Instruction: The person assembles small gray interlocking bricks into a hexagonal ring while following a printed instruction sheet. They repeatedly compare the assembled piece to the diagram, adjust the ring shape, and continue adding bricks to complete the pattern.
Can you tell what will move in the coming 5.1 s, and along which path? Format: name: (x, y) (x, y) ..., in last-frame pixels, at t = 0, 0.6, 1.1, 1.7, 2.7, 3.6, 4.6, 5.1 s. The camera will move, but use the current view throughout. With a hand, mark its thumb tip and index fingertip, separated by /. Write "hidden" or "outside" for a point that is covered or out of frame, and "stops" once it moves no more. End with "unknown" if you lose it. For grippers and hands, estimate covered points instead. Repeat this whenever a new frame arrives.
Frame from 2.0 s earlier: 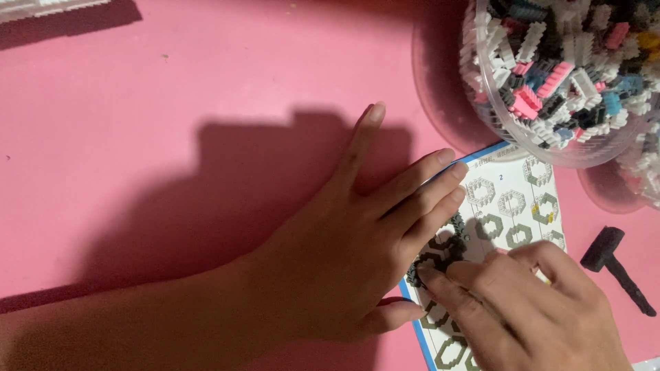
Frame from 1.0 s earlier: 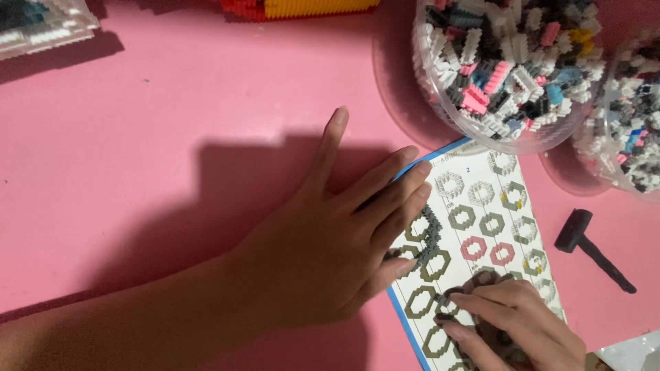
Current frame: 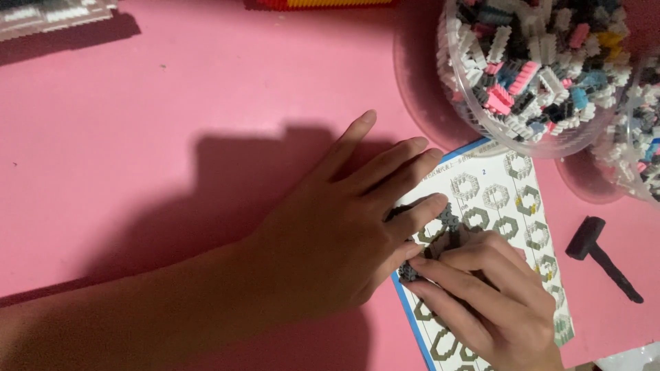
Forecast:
gray brick hexagonal ring: (425, 237) (423, 236) (424, 236) (425, 237) (423, 237) (426, 247) (433, 244) (448, 279)
small gray brick: (408, 271) (410, 271) (410, 272) (412, 272) (410, 271) (421, 280) hidden hidden
left hand: (422, 246)/(440, 201) (418, 244)/(441, 199) (419, 245)/(439, 200) (420, 240)/(437, 200) (418, 243)/(440, 201) (434, 244)/(406, 227) (429, 288)/(441, 208) (451, 321)/(432, 236)
right hand: (414, 286)/(416, 260) (419, 282)/(419, 260) (418, 283)/(422, 260) (419, 283)/(422, 261) (415, 283)/(420, 262) (436, 294)/(427, 273) unknown

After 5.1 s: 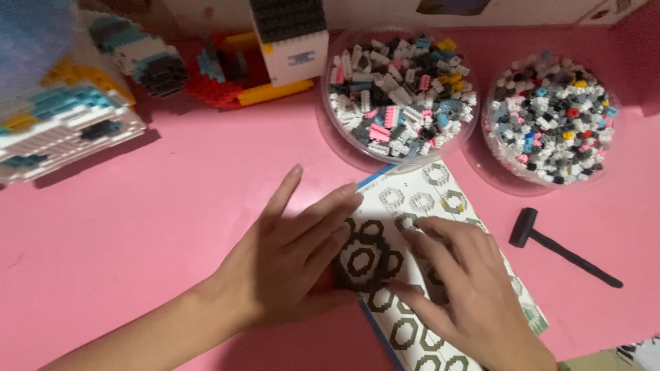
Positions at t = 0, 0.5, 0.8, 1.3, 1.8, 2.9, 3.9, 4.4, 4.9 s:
gray brick hexagonal ring: (361, 261) (340, 248) (346, 253) (359, 221) (348, 223) (347, 218) (343, 218) stops
left hand: (366, 294)/(346, 229) (309, 269)/(329, 213) (318, 262)/(321, 214) (351, 214)/(360, 211) (340, 201)/(354, 224) (344, 190)/(362, 205) (334, 192)/(350, 223) (328, 201)/(348, 216) (328, 201)/(343, 211)
right hand: (396, 288)/(407, 236) (348, 283)/(364, 217) (345, 282)/(355, 229) (375, 213)/(373, 190) (374, 197)/(365, 198) (372, 206)/(374, 183) (379, 204)/(382, 191) (376, 207)/(379, 195) (381, 213)/(383, 196)

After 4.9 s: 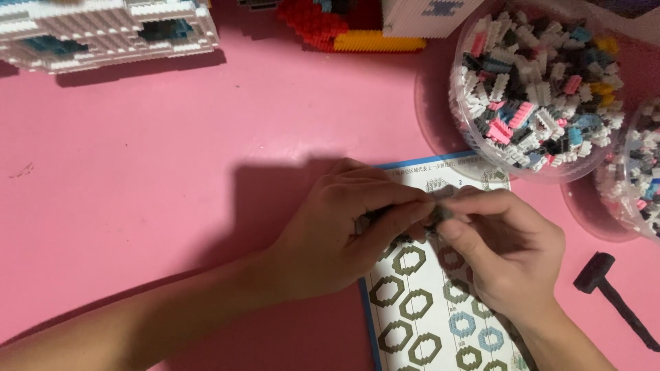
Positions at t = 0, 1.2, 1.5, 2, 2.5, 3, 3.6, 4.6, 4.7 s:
gray brick hexagonal ring: (408, 218) (405, 240) (409, 247) (408, 248) (413, 238) (426, 233) (444, 254) (422, 249) (426, 254)
blue-edged printed instruction sheet: (450, 284) (450, 284) (450, 284) (450, 284) (450, 284) (450, 284) (454, 300) (407, 283) (408, 287)
left hand: (429, 207)/(433, 220) (419, 212)/(414, 255) (427, 216)/(423, 256) (424, 221)/(417, 260) (432, 221)/(447, 228) (443, 242)/(445, 227) (414, 214)/(399, 189) (375, 164)/(366, 161) (393, 202)/(410, 168)
right hand: (447, 222)/(453, 204) (450, 236)/(454, 220) (456, 237)/(457, 223) (455, 238)/(460, 223) (450, 237)/(456, 218) (469, 241)/(474, 227) (469, 235)/(473, 238) (445, 249)/(459, 244) (456, 251)/(467, 244)

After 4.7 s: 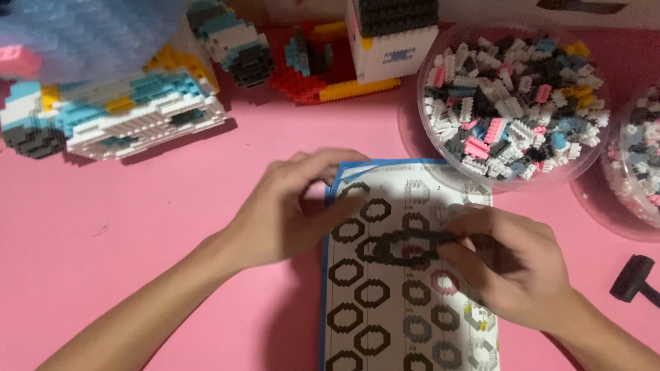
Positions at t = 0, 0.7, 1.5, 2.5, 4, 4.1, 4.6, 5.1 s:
gray brick hexagonal ring: (415, 248) (407, 232) (439, 262) (477, 300) (458, 274) (459, 279) (459, 268) (432, 199)
blue-edged printed instruction sheet: (409, 282) (373, 267) (391, 307) (470, 323) (482, 321) (485, 324) (485, 319) (463, 266)
left hand: (363, 202)/(369, 172) (322, 146)/(336, 173) (348, 197)/(336, 218) (367, 303)/(387, 251) (376, 300)/(385, 233) (374, 301)/(393, 238) (367, 309)/(396, 237) (354, 210)/(375, 183)
right hand: (443, 242)/(451, 235) (446, 234)/(448, 224) (451, 244)/(463, 239) (484, 270)/(517, 275) (476, 254)/(484, 253) (470, 263)/(488, 267) (471, 250)/(483, 254) (447, 167)/(458, 177)

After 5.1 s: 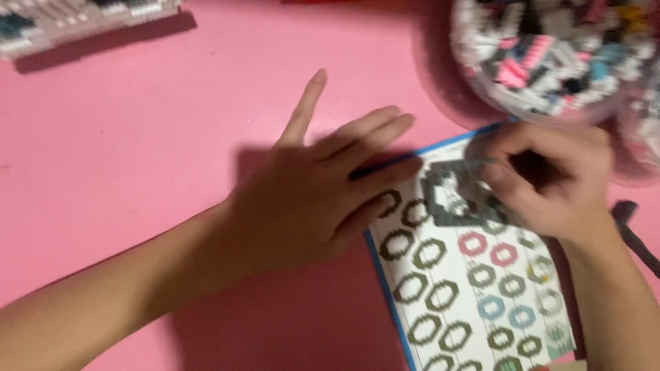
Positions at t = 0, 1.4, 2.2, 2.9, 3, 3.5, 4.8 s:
gray brick hexagonal ring: (461, 193) (428, 211) (436, 213) (435, 206) (437, 199) (436, 200) (424, 171)
blue-edged printed instruction sheet: (472, 263) (434, 242) (435, 242) (437, 236) (437, 236) (437, 236) (430, 232)
left hand: (388, 199)/(415, 170) (380, 194)/(395, 120) (364, 125)/(366, 110) (388, 127)/(387, 65) (388, 126)/(388, 62) (398, 132)/(394, 61) (397, 106)/(373, 105)
right hand: (488, 161)/(493, 172) (460, 196)/(465, 189) (470, 185)/(475, 192) (461, 181)/(459, 179) (461, 181)/(460, 181) (463, 186)/(467, 182) (458, 159)/(466, 166)

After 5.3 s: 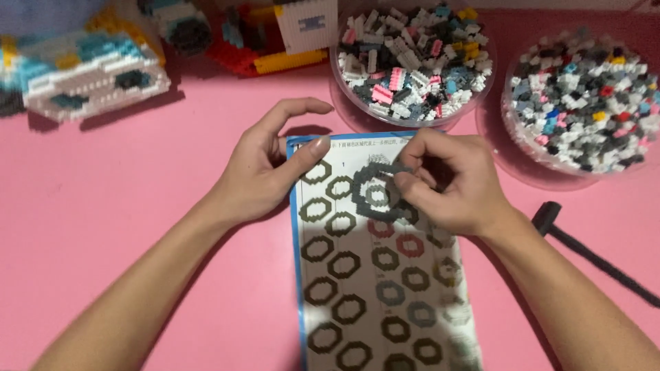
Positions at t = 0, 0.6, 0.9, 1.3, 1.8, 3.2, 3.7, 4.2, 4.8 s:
gray brick hexagonal ring: (383, 192) (413, 149) (512, 109) (501, 137) (373, 207) (395, 196) (393, 178) (390, 182) (398, 194)
blue-edged printed instruction sheet: (382, 258) (370, 258) (384, 244) (389, 222) (405, 218) (437, 182) (435, 193) (437, 190) (440, 186)
left hand: (323, 142)/(332, 116) (345, 200)/(371, 155) (346, 177)/(354, 182) (313, 130)/(335, 122) (314, 129)/(349, 133) (336, 139)/(367, 129) (347, 142)/(380, 128) (340, 133)/(377, 138) (341, 136)/(351, 163)
right hand: (401, 177)/(411, 180) (455, 150)/(462, 146) (550, 129)/(559, 123) (545, 159)/(548, 124) (399, 201)/(391, 199) (420, 181)/(444, 175) (413, 170)/(432, 151) (409, 175)/(423, 159) (425, 183)/(440, 170)

